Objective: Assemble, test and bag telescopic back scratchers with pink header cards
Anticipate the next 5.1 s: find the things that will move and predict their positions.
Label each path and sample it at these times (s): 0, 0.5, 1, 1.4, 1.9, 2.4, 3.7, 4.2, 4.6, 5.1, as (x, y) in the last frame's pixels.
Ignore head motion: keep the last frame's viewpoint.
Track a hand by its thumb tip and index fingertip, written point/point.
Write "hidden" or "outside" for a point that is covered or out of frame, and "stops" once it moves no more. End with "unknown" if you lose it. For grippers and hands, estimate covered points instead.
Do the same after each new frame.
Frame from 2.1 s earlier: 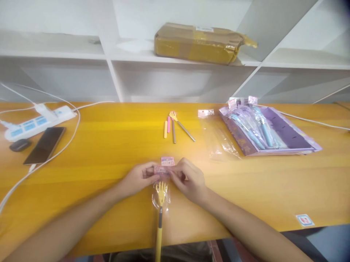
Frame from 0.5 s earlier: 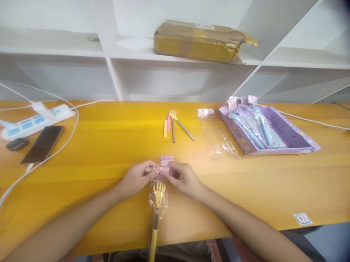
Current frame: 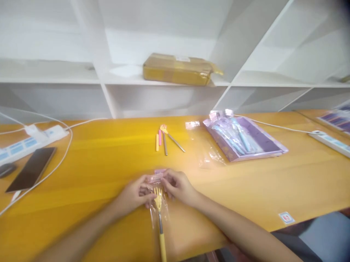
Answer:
bagged yellow back scratcher with pink header card: (160, 213) (164, 201) (239, 121) (236, 134) stops
yellow claw on telescopic metal shaft: (172, 138) (172, 138) (172, 138) (172, 138) (172, 138) (167, 129) (151, 136) (151, 143) (159, 152) (172, 167)
yellow handle grip: (157, 143) (157, 143) (157, 143) (157, 143) (157, 143) (157, 143) (138, 173) (144, 174) (140, 172) (141, 175)
left hand: (157, 193)/(156, 183) (152, 186)/(152, 172) (149, 181)/(152, 182) (149, 182)/(151, 184) (149, 184)/(150, 187) (150, 185)/(150, 188) (142, 177)/(144, 176) (141, 177)/(147, 181) (137, 174)/(143, 176) (138, 180)/(148, 172)
right hand: (160, 178)/(162, 182) (167, 205)/(167, 204) (239, 121)/(239, 125) (242, 117)/(238, 118) (171, 131)/(172, 134) (167, 131)/(169, 133) (149, 125)/(148, 141) (153, 124)/(155, 144) (167, 138)/(159, 153) (175, 158)/(163, 167)

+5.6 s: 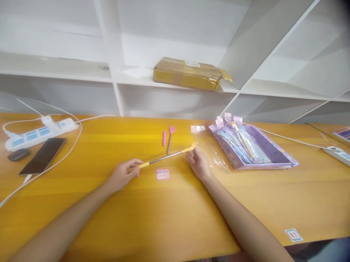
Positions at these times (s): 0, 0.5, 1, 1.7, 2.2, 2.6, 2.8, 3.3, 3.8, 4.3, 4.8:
yellow claw on telescopic metal shaft: (172, 155) (169, 157) (163, 158) (166, 160) (167, 161) (166, 168) (166, 168) (165, 161) (166, 164) (165, 169) (166, 173)
yellow handle grip: (140, 167) (137, 163) (131, 158) (136, 161) (134, 162) (141, 169) (141, 170) (140, 165) (140, 167) (141, 170) (142, 176)
left hand: (139, 167)/(142, 165) (137, 162)/(136, 164) (130, 154)/(128, 157) (138, 162)/(133, 162) (137, 162)/(132, 162) (143, 170)/(142, 169) (143, 169)/(142, 169) (141, 165)/(139, 164) (142, 167)/(140, 166) (144, 170)/(142, 169) (145, 174)/(145, 173)
right hand: (194, 146)/(192, 154) (188, 149)/(185, 152) (181, 153)/(182, 160) (182, 154)/(184, 160) (180, 156)/(184, 159) (171, 168)/(175, 168) (172, 165)/(174, 165) (175, 163)/(174, 160) (175, 166)/(174, 158) (183, 172)/(178, 169) (184, 174)/(178, 170)

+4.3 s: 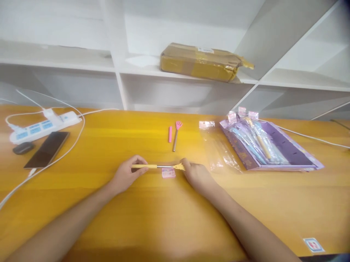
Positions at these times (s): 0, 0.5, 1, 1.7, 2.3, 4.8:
yellow claw on telescopic metal shaft: (170, 167) (171, 170) (172, 169) (182, 138) (167, 140) (170, 117)
yellow handle grip: (144, 166) (146, 171) (148, 171) (141, 134) (142, 141) hidden
left hand: (148, 167)/(146, 166) (149, 171)/(149, 170) (150, 173)/(152, 170) (139, 137)/(139, 137) (138, 149)/(143, 146) unknown
right hand: (189, 170)/(184, 167) (190, 172)/(184, 168) (189, 172)/(184, 167) (209, 142)/(203, 144) (189, 139)/(191, 144) (257, 116)/(249, 111)

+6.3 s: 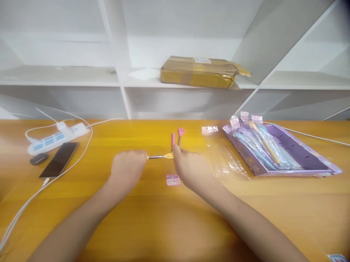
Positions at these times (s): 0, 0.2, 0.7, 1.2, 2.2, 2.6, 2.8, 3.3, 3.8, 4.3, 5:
yellow claw on telescopic metal shaft: (162, 156) (163, 158) (164, 161) (166, 154) (180, 125) (186, 129) (169, 157) (165, 161) (166, 159) (164, 155) (170, 131)
yellow handle grip: (147, 157) (147, 158) (149, 162) (145, 155) (67, 130) (95, 135) (156, 159) (149, 164) (150, 161) (148, 156) (118, 136)
left hand: (133, 159)/(137, 165) (134, 159)/(137, 165) (139, 161)/(139, 169) (128, 153)/(129, 159) (69, 126)/(59, 138) (91, 136)/(93, 144) (139, 158)/(142, 164) (131, 164)/(136, 173) (140, 153)/(138, 166) (140, 150)/(137, 161) (111, 132)/(109, 140)
right hand: (183, 159)/(176, 152) (178, 159)/(177, 158) (172, 156)/(176, 162) (198, 146)/(191, 152) (270, 108)/(274, 125) (253, 113)/(256, 126) (190, 142)/(186, 150) (180, 149)/(178, 160) (184, 146)/(180, 156) (181, 142)/(179, 152) (217, 119)/(217, 128)

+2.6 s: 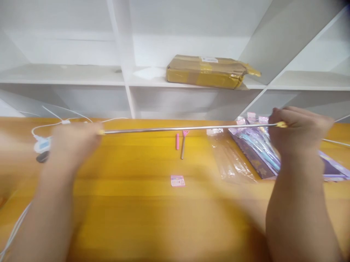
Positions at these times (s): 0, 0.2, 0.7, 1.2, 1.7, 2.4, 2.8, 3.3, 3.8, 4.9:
yellow claw on telescopic metal shaft: (193, 128) (175, 157) (171, 161) (172, 159) (170, 155) (175, 130) (178, 126) (179, 126) (174, 140) (144, 148)
yellow handle grip: (101, 132) (161, 158) (155, 163) (156, 160) (154, 155) (123, 134) (92, 130) (92, 130) (111, 144) (143, 176)
left hand: (97, 134)/(99, 142) (144, 157)/(147, 163) (137, 163)/(142, 172) (147, 152)/(144, 165) (146, 149)/(143, 160) (116, 131)/(114, 139) (90, 128)/(86, 135) (89, 129)/(88, 134) (108, 145)/(107, 150) (147, 170)/(151, 170)
right hand: (263, 113)/(266, 127) (197, 142)/(193, 150) (187, 149)/(184, 160) (191, 146)/(187, 156) (187, 142)/(185, 152) (224, 119)/(224, 129) (260, 110)/(258, 126) (256, 111)/(253, 125) (232, 134)/(228, 137) (214, 155)/(224, 148)

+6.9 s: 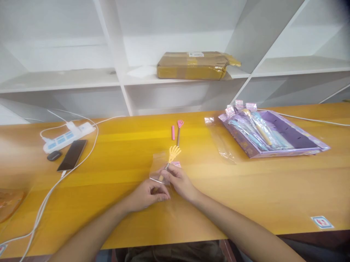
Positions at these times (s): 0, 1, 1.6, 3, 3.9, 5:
yellow claw on telescopic metal shaft: (171, 159) (156, 170) (157, 170) (138, 163) (128, 160) (122, 155)
yellow handle grip: (161, 178) hidden hidden (160, 171) (151, 169) (145, 167)
clear plastic sleeve bag: (165, 182) (133, 156) (138, 158) (137, 161) (129, 160) (132, 160)
left hand: (169, 197)/(168, 201) (135, 156)/(135, 158) (141, 159)/(141, 161) (151, 167)/(152, 167) (146, 163)/(147, 163) (153, 170)/(152, 171)
right hand: (162, 169)/(160, 174) (162, 176)/(160, 183) (164, 174)/(168, 185) (163, 173)/(158, 166) (164, 174)/(167, 184) (163, 176)/(163, 179)

